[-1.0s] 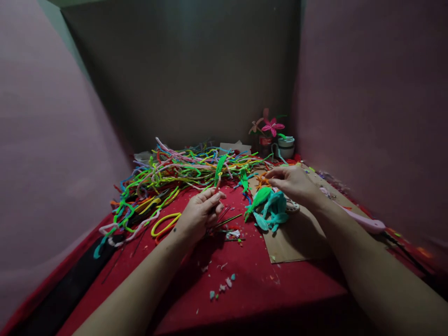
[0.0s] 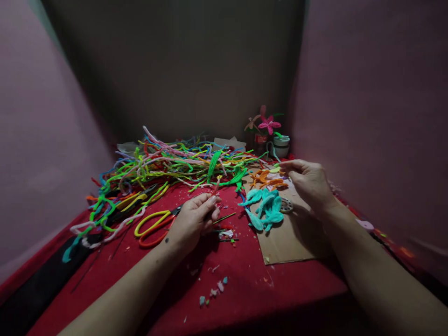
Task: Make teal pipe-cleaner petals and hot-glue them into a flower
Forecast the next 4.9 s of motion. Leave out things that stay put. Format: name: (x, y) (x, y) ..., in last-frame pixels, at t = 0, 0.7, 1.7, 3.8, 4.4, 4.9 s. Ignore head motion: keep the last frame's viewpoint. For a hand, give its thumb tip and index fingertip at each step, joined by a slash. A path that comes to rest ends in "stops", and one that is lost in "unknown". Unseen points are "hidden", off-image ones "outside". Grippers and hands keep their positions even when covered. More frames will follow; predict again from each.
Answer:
thin wire stem with red tip: (213, 195) (216, 197) (217, 203) (208, 197) (182, 190) (184, 193)
light teal pipe-cleaner petal: (255, 196) (255, 196) (245, 198) (230, 190) (199, 178) (202, 181)
pink hot glue gun: (364, 224) (364, 224) (364, 224) (373, 176) (230, 192) (226, 201)
left hand: (218, 199)/(220, 203) (220, 200)/(219, 207) (231, 207)/(230, 207) (223, 205)/(221, 205) (199, 189)/(196, 190) (202, 193)/(199, 193)
right hand: (290, 170)/(280, 164) (275, 196)/(263, 195) (252, 192)/(251, 179) (344, 193)/(342, 186) (240, 201)/(240, 206) (240, 212)/(232, 196)

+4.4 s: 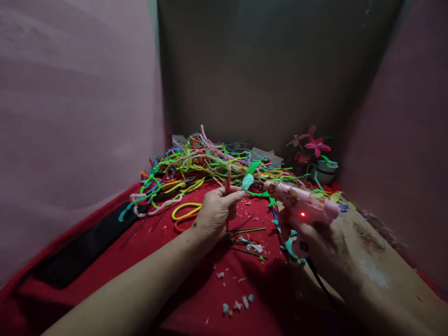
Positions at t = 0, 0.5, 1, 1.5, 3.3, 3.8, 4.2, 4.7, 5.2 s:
thin wire stem with red tip: (228, 189) (230, 192) (232, 191) (232, 191) (240, 194) (254, 204) (255, 214) (265, 213) (271, 214)
light teal pipe-cleaner petal: (248, 181) (251, 185) (252, 186) (252, 186) (263, 188) (283, 204) (288, 211) (291, 211) (291, 212)
pink hot glue gun: (305, 205) (295, 213) (296, 212) hidden (378, 252) (395, 266) stops
left hand: (246, 192)/(240, 192) (247, 196)/(243, 196) (249, 198)/(245, 198) (248, 198)/(245, 198) (255, 201)/(252, 198) (269, 217)/(267, 217) (256, 196)/(269, 205) (271, 217)/(276, 224) (272, 222)/(285, 225)
right hand: (290, 217)/(285, 221) (285, 228)/(277, 209) (286, 231)/(278, 214) unknown

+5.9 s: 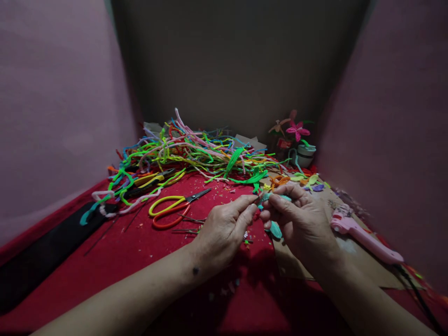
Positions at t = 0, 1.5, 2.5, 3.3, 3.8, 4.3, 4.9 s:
thin wire stem with red tip: (257, 200) (254, 202) hidden (228, 230) (231, 225) (230, 222) (231, 220)
light teal pipe-cleaner petal: (277, 198) (272, 197) (266, 194) (241, 171) (241, 174) stops
left hand: (255, 209)/(267, 203) (246, 217)/(245, 218) (255, 202)/(255, 215) (247, 190)/(259, 193) (245, 190)/(250, 198) stops
right hand: (274, 196)/(279, 195) (262, 205)/(267, 206) (260, 208)/(257, 204) (312, 182)/(313, 181) (284, 218)/(281, 220) (300, 208)/(292, 199) (296, 204)/(291, 195)

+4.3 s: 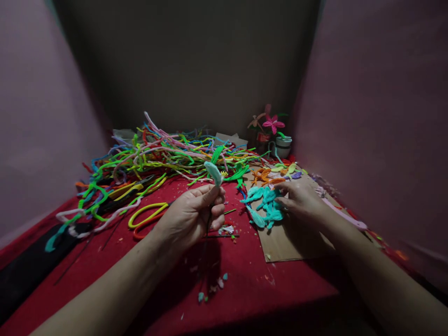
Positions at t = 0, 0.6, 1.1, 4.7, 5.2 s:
thin wire stem with red tip: (209, 222) (210, 219) (210, 220) (193, 214) (193, 217)
light teal pipe-cleaner petal: (214, 173) (216, 175) (216, 175) (197, 168) (200, 170)
pink hot glue gun: (339, 212) (339, 212) (339, 212) hidden (257, 176)
teal pipe-cleaner petal: hidden hidden (273, 198) (213, 166) (215, 170)
left hand: (217, 189)/(224, 193) (220, 190)/(224, 196) (220, 191)/(226, 198) (203, 177)/(209, 187) (204, 178)/(210, 188)

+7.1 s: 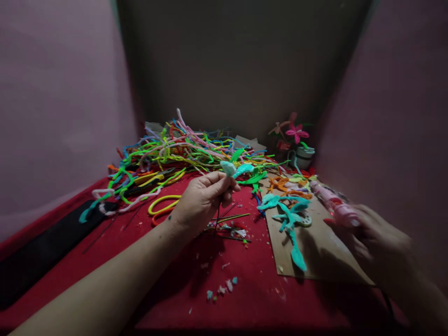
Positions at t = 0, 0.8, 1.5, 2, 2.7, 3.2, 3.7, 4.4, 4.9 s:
thin wire stem with red tip: (218, 214) (230, 230) (240, 234) (239, 246) (235, 246) (237, 261) (234, 260) (243, 245) (238, 234)
light teal pipe-cleaner petal: (228, 168) (231, 178) (235, 179) (246, 186) (252, 198) (250, 202) (251, 207) (252, 195) (253, 184)
pink hot glue gun: (337, 207) (368, 242) stops
teal pipe-cleaner petal: (244, 170) (268, 180) (285, 196) (278, 199) (285, 207) (289, 213) (289, 218) (291, 200) (278, 205)
left hand: (232, 179)/(236, 186) (242, 191)/(250, 204) (247, 195)/(254, 206) (254, 207)/(263, 222) (258, 211)/(259, 224) (265, 221)/(264, 242) (263, 226)/(261, 243) (265, 215)/(263, 217) (260, 216)/(262, 221)
right hand: (339, 224)/(338, 212) (297, 210)/(293, 189) (286, 197)/(293, 194) (276, 200)/(280, 196) (268, 213)/(275, 208) (271, 217)/(276, 216) (263, 229)/(263, 225) (267, 211)/(265, 220) (268, 214)/(264, 205)

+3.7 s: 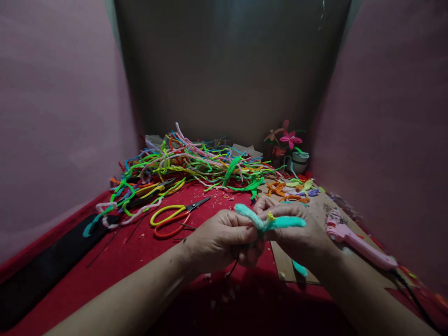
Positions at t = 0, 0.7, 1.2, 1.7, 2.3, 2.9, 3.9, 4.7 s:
thin wire stem with red tip: (234, 265) (243, 250) (238, 241) (233, 232) (234, 231) (233, 236) (236, 236) (246, 245)
light teal pipe-cleaner petal: (249, 214) (250, 202) (250, 192) (231, 173) (238, 179) (238, 180) (238, 181) (253, 194)
teal pipe-cleaner petal: (284, 222) (285, 206) (274, 210) (234, 178) (240, 184) (240, 184) (240, 186) (254, 201)
teal pipe-cleaner petal: (298, 209) (298, 209) (298, 209) (298, 209) (298, 209) (291, 208) (298, 197) (269, 209)
teal pipe-cleaner petal: (300, 268) (300, 268) (300, 268) (300, 268) (300, 268) (300, 268) (293, 237) hidden
left hand: (260, 231)/(260, 248) (262, 221)/(261, 223) (258, 222)/(260, 227) (241, 196)/(238, 201) (245, 200)/(240, 205) (246, 200)/(241, 205) (247, 200)/(246, 209) (259, 217)/(260, 226)
right hand: (261, 234)/(261, 231) (263, 217)/(263, 225) (265, 220)/(261, 211) (325, 188)/(328, 204) (309, 205)/(303, 205) (291, 222)/(280, 215) (295, 202)/(295, 191) (275, 207)/(272, 215)

